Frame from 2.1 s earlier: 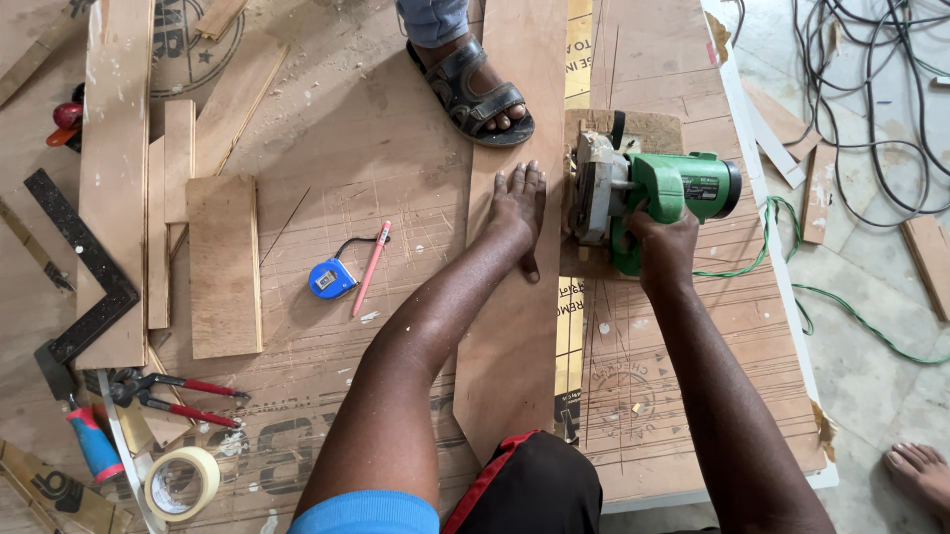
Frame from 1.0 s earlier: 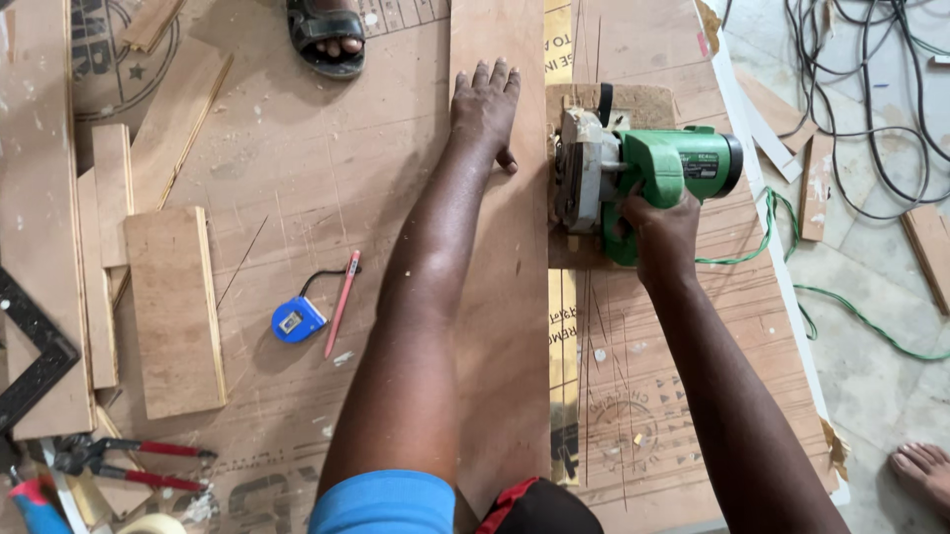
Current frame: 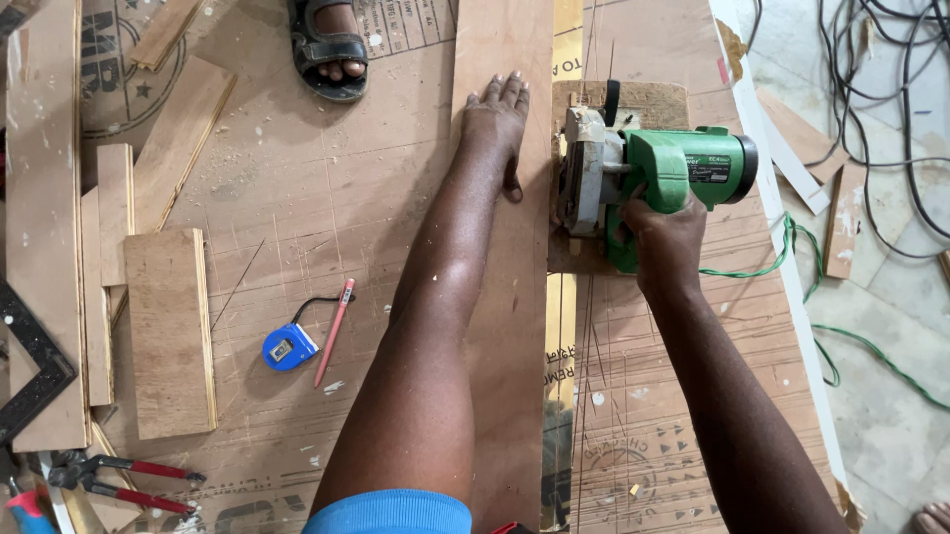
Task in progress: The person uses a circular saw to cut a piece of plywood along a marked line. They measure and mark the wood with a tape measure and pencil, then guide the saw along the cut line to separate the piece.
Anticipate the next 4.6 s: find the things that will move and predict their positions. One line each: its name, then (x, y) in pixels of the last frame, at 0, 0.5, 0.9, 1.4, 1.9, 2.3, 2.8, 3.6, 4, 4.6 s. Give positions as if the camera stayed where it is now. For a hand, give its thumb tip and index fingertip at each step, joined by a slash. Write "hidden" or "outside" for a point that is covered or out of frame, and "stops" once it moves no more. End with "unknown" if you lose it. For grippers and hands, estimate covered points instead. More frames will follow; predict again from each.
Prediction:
green circular saw: (647, 175) (645, 151) (651, 141) (648, 117) (638, 103) (638, 102) (639, 101) (649, 85) (642, 58) (636, 15)
left hand: (515, 203)/(523, 80) (509, 207)/(521, 84) (514, 176)/(519, 91) (508, 97)/(517, 35) (499, 111)/(513, 33) (498, 143)/(514, 51) (489, 127)/(513, 68) (524, 180)/(526, 75) (517, 179)/(527, 68) (522, 185)/(527, 76)
right hand: (626, 206)/(635, 195) (618, 182)/(628, 174) (628, 168)/(635, 159) (627, 148)/(633, 136) (614, 140)/(624, 126) (613, 144)/(622, 131) (612, 148)/(620, 137) (627, 128)/(635, 115) (618, 103)/(628, 86) (616, 55)/(624, 40)

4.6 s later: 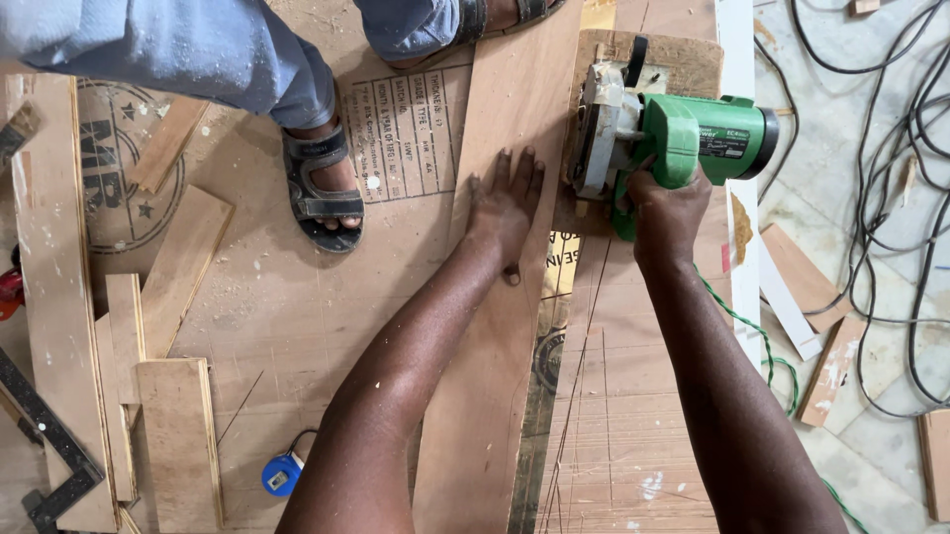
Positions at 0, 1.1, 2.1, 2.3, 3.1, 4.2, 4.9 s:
green circular saw: (665, 136) (679, 39) outside outside outside (853, 197) (771, 435)
left hand: (516, 281)/(537, 160) (513, 284)/(539, 162) (536, 239)/(550, 177) (536, 234)/(549, 176) (537, 239)/(549, 182) (530, 283)/(560, 168) outside/(534, 519)
right hand: (636, 175)/(647, 163) (651, 90)/(662, 77) (681, 23)/(691, 0) (684, 13)/outside (702, 3)/outside (912, 284)/(909, 264) (789, 490)/(784, 486)

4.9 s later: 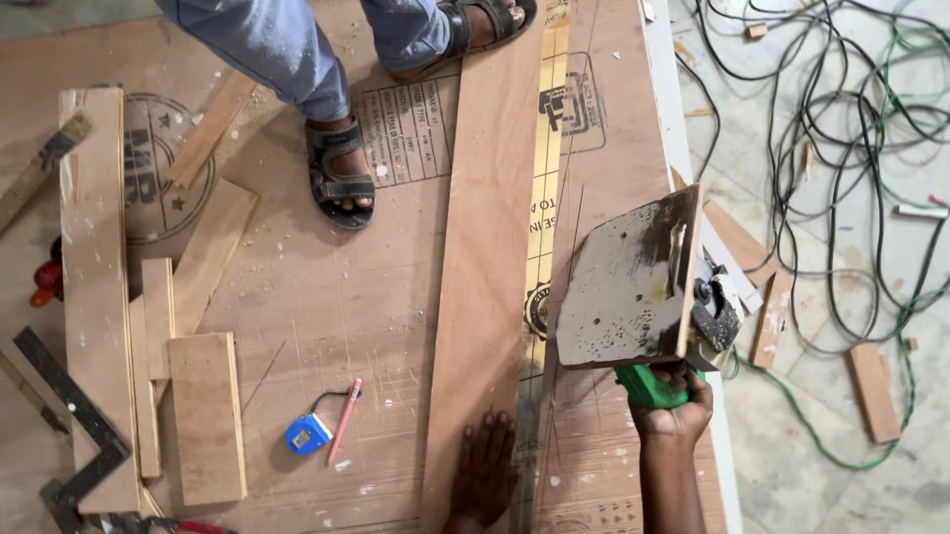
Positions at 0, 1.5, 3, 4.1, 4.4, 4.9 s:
green circular saw: (653, 297) (693, 507) stops
thin yellow laminate strip: (545, 252) (545, 252) (598, 252) (594, 210) (586, 222) (583, 229)
left hand: (519, 467)/(511, 425) outside/(503, 505) outside/(507, 499) stops
right hand: (697, 373)/(693, 369) outside outside outside/(573, 533) outside/(566, 528) outside

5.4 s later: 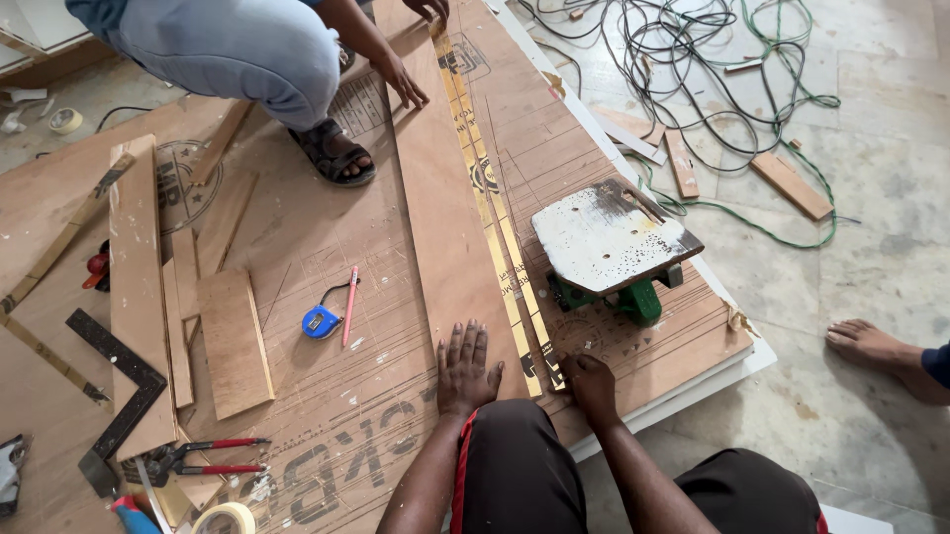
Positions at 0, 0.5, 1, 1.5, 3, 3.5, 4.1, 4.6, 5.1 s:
thin yellow laminate strip: (500, 211) (500, 222) (494, 223) (484, 212) (481, 180) (465, 176) (355, 258) (357, 274) (359, 277)
right hand: (562, 357)/(562, 374) (559, 368)/(558, 371) (558, 370)/(555, 372) (552, 372)/(551, 373) (550, 376)/(548, 371) (549, 376)/(544, 371) (565, 366)/(563, 352) (576, 387)/(575, 363) (581, 391)/(582, 364)

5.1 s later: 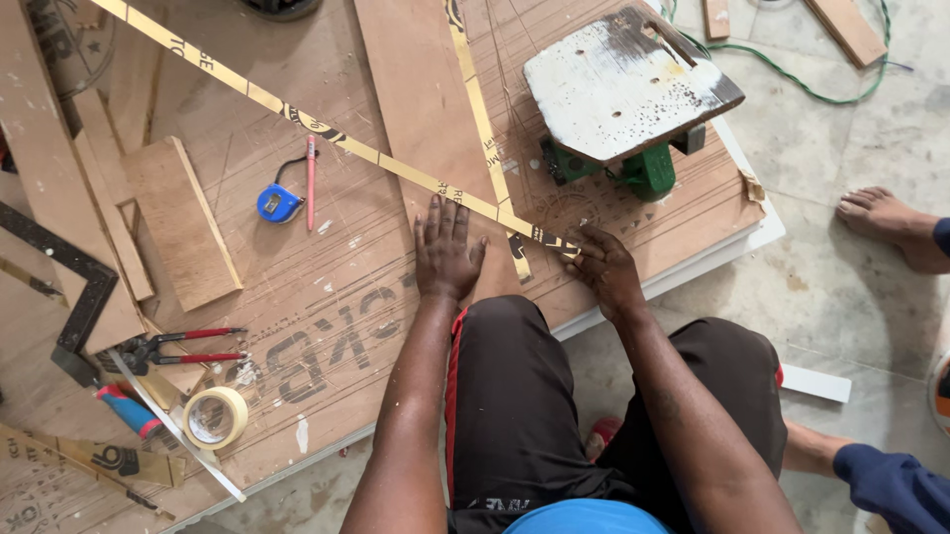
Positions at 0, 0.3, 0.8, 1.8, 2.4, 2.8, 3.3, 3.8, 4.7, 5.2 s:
thin yellow laminate strip: (319, 128) (309, 129) (265, 125) outside stops
left hand: (484, 236)/(460, 201) (483, 235)/(459, 198) (476, 228)/(452, 188) (470, 220)/(454, 191) (473, 222)/(448, 182) (472, 224)/(446, 183) (473, 216)/(448, 176) (475, 211)/(450, 171) (482, 208)/(461, 167) (470, 88)/(441, 20)
right hand: (581, 257)/(584, 227) (578, 256)/(579, 230) (553, 255)/(547, 239) (392, 251)/(367, 218) (547, 237)/(544, 212) (544, 239)/(540, 213) (544, 239)/(540, 212) (548, 238)/(548, 208) (557, 233)/(560, 204) (558, 229)/(559, 201)

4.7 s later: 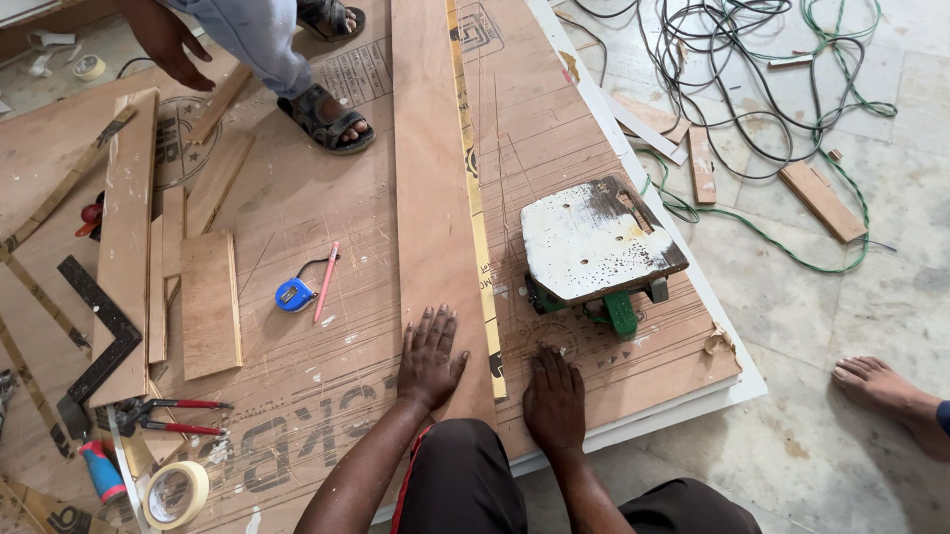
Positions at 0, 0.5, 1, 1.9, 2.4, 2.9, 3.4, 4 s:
left hand: (466, 353)/(452, 314) (465, 252)/(447, 201) (464, 318)/(462, 269) (383, 435)/(389, 373) (407, 443)/(389, 377) (401, 474)/(376, 430) (412, 465)/(388, 430) (406, 447)/(384, 423)

